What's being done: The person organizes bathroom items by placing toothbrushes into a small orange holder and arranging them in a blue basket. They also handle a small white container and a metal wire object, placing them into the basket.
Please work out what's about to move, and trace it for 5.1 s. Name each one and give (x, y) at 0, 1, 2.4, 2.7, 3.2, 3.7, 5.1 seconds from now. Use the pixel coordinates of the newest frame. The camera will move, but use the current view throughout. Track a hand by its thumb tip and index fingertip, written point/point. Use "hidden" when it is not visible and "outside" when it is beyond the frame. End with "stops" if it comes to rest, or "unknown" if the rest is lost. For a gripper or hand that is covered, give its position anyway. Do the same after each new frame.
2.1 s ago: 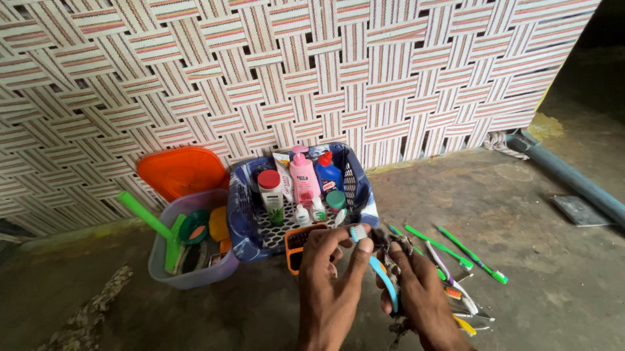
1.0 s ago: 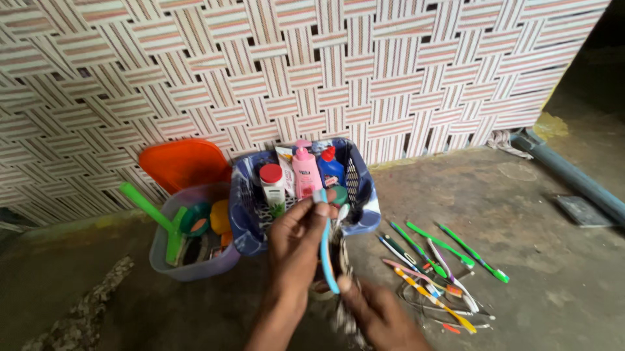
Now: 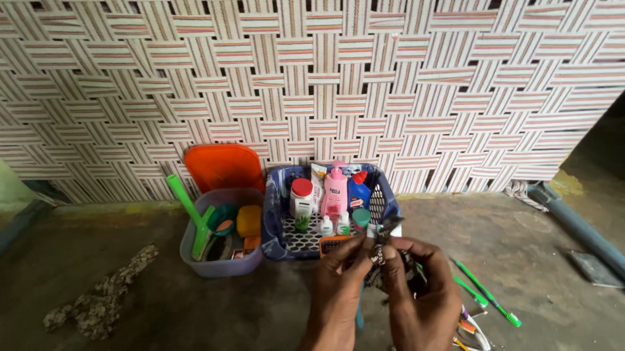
light blue toothbrush: (363, 278) (322, 254) (312, 242) (328, 240) (330, 263) stops
dark patterned cloth: (393, 259) (330, 284) (328, 318) (385, 300) (465, 267) hidden (392, 255)
pink toothbrush with orange head: (442, 303) (442, 303) (442, 303) (442, 303) (442, 303) (442, 303) (416, 252)
left hand: (371, 244)/(375, 234) (318, 230)/(328, 221) (313, 217)/(311, 202) (327, 225)/(325, 216) (347, 248)/(354, 227) (408, 282)/(418, 267) (397, 275)/(395, 288)
right hand: (389, 258)/(398, 249) (331, 279)/(339, 276) (332, 316)/(339, 302) (392, 302)/(402, 292) (472, 266)/(459, 261) (467, 329)/(464, 318) (422, 243)/(391, 239)

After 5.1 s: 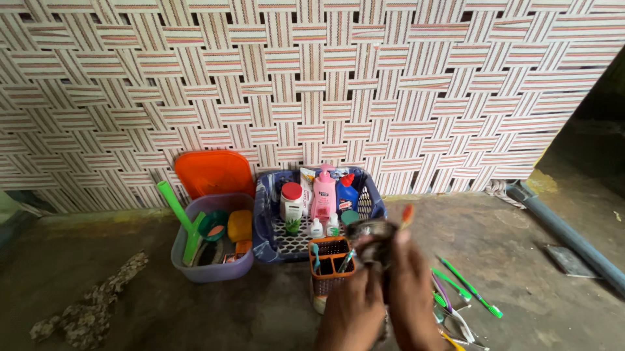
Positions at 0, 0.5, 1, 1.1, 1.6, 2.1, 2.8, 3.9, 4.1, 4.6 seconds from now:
dark patterned cloth: (374, 249) (377, 247) (329, 287) (333, 309) (338, 304) (326, 305) (325, 311) hidden hidden hidden
pink toothbrush with orange head: (395, 244) (375, 266) (338, 277) (325, 255) (330, 260) (325, 259) (324, 270) (350, 248) stops
yellow toothbrush: (449, 340) (449, 340) (449, 340) (449, 340) (449, 340) (449, 340) (449, 340) (449, 340) (449, 340) (441, 309)
left hand: (380, 267)/(378, 281) (354, 272)/(361, 300) (330, 236)/(336, 229) (313, 220)/(316, 213) (320, 230)/(318, 225) (319, 231)/(320, 227) (318, 247)/(320, 240) (348, 235)/(338, 213) (356, 235)/(348, 215) (406, 293)/(407, 271)
right hand: (402, 235)/(374, 234) (385, 229)/(379, 214) (339, 270)/(345, 228) (342, 279)/(347, 241) (347, 290)/(345, 255) (347, 279)/(345, 250) (337, 294)/(336, 289) (442, 258)/(446, 266) (432, 309)/(436, 303) (428, 308)/(434, 291)

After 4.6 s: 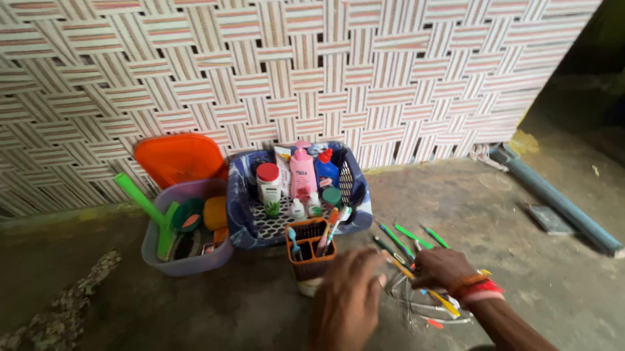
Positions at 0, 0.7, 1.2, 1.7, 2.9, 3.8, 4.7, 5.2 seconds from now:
dark patterned cloth: hidden (407, 254) (380, 251) (366, 269) (363, 279) (368, 265) (348, 267) (356, 296)
yellow toothbrush: (422, 285) (403, 273) (384, 251) (359, 277) (319, 249) (348, 285) (320, 262) (300, 256)
left hand: (382, 277)/(382, 253) (372, 288)/(384, 310) (371, 274)/(373, 278) (358, 239)/(366, 235) (313, 237)/(326, 243) (344, 267)/(332, 279) (308, 228)/(314, 221) (277, 203)/(285, 198)
right hand: (411, 282)/(415, 265) (430, 221)/(412, 223) (392, 234)/(374, 235) (358, 259)/(350, 249) (364, 253)/(358, 250) (365, 250)/(358, 253) (350, 264)/(338, 253) (352, 274)/(337, 266)

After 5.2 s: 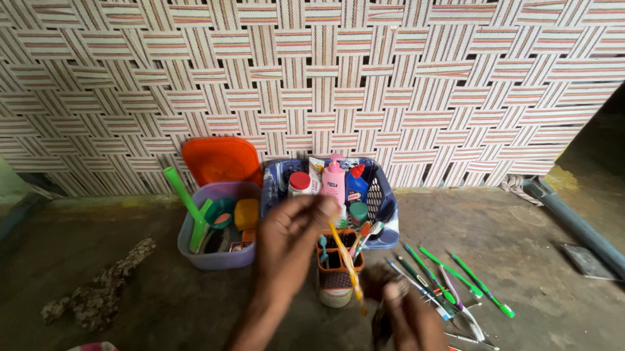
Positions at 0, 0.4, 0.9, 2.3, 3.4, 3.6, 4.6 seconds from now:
light blue toothbrush: (324, 253) (324, 253) hidden hidden (345, 245) (340, 216) (289, 202)
dark patterned cloth: (388, 307) (349, 302) (425, 279) (419, 279) (374, 273) (365, 250) (354, 243)
pink toothbrush with orange head: (357, 244) (357, 244) (357, 244) hidden (348, 223) (345, 196) hidden
yellow toothbrush: (346, 258) (333, 247) (349, 241) hidden (334, 226) (333, 197) (295, 193)
purple and white toothbrush: (458, 302) (458, 302) hidden hidden (382, 247) (378, 225) (356, 221)
orange toothbrush holder: (339, 258) (339, 258) (339, 258) (350, 271) (343, 256) (338, 228) (289, 218)
left hand: (327, 206)/(332, 203) (312, 194)/(320, 194) (351, 209)/(352, 205) (370, 234)/(371, 224) (331, 270)/(315, 236) (327, 232)/(302, 207) (276, 208)/(271, 211)
right hand: (386, 285)/(369, 276) (350, 301)/(349, 284) (420, 272)/(418, 275) (417, 283)/(423, 271) (368, 252)/(373, 255) (364, 229)/(366, 237) (348, 222)/(349, 229)

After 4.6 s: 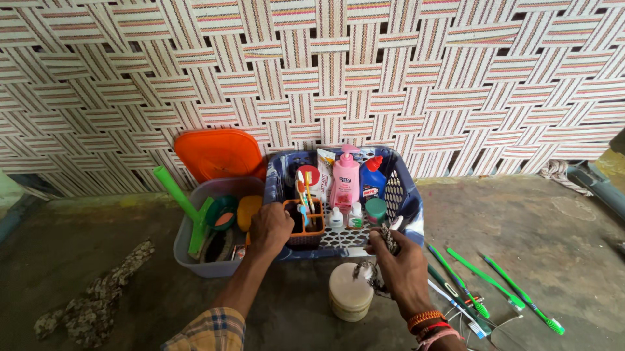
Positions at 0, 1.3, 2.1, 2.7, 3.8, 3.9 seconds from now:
light blue toothbrush: (303, 205) (316, 207) stops
dark patterned cloth: (381, 258) (440, 293) (427, 280) (429, 282) (401, 293) (396, 286)
yellow toothbrush: (309, 195) (322, 198) stops
purple and white toothbrush: (387, 239) (412, 270) (426, 276) (425, 275) (331, 186) (318, 190)
left hand: (287, 212)/(282, 214) (399, 289)/(396, 280) (415, 305)/(409, 293) (416, 270)/(403, 251) (321, 165)/(327, 167) (315, 167)/(314, 165)
right hand: (374, 233)/(375, 239) (456, 251)/(421, 252) (442, 258)/(409, 259) (422, 272)/(413, 271) (400, 270)/(387, 305) (393, 265)/(384, 297)

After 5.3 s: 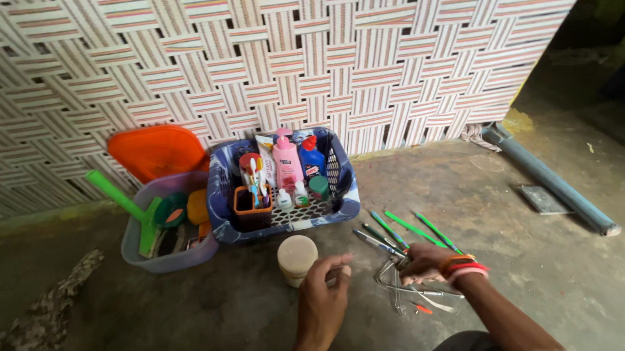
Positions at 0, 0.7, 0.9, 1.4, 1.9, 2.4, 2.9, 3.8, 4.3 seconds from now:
dark patterned cloth: (407, 263) (378, 239) (361, 234) (356, 245) (337, 273) (359, 244) (323, 278) (351, 249) (321, 271)
metal wire tongue cleaner: (410, 278) (347, 251) (336, 270) (338, 260) (328, 262) (301, 250) (289, 246) (277, 238) (275, 235)
left hand: (347, 269)/(348, 258) (340, 258)/(341, 265) (330, 263)/(326, 265) (327, 257)/(332, 268) (324, 251)/(315, 251) (300, 250)/(306, 243) (276, 237)/(283, 232) (268, 239)/(264, 232) (256, 232)/(259, 227)
right hand: (405, 281)/(413, 279) (373, 243)/(371, 246) (337, 249)/(338, 242) (370, 212)/(349, 240) (339, 237)/(346, 265) (383, 228)/(358, 243) (327, 253)/(329, 273) (362, 226)/(344, 254) (328, 243)/(329, 266)

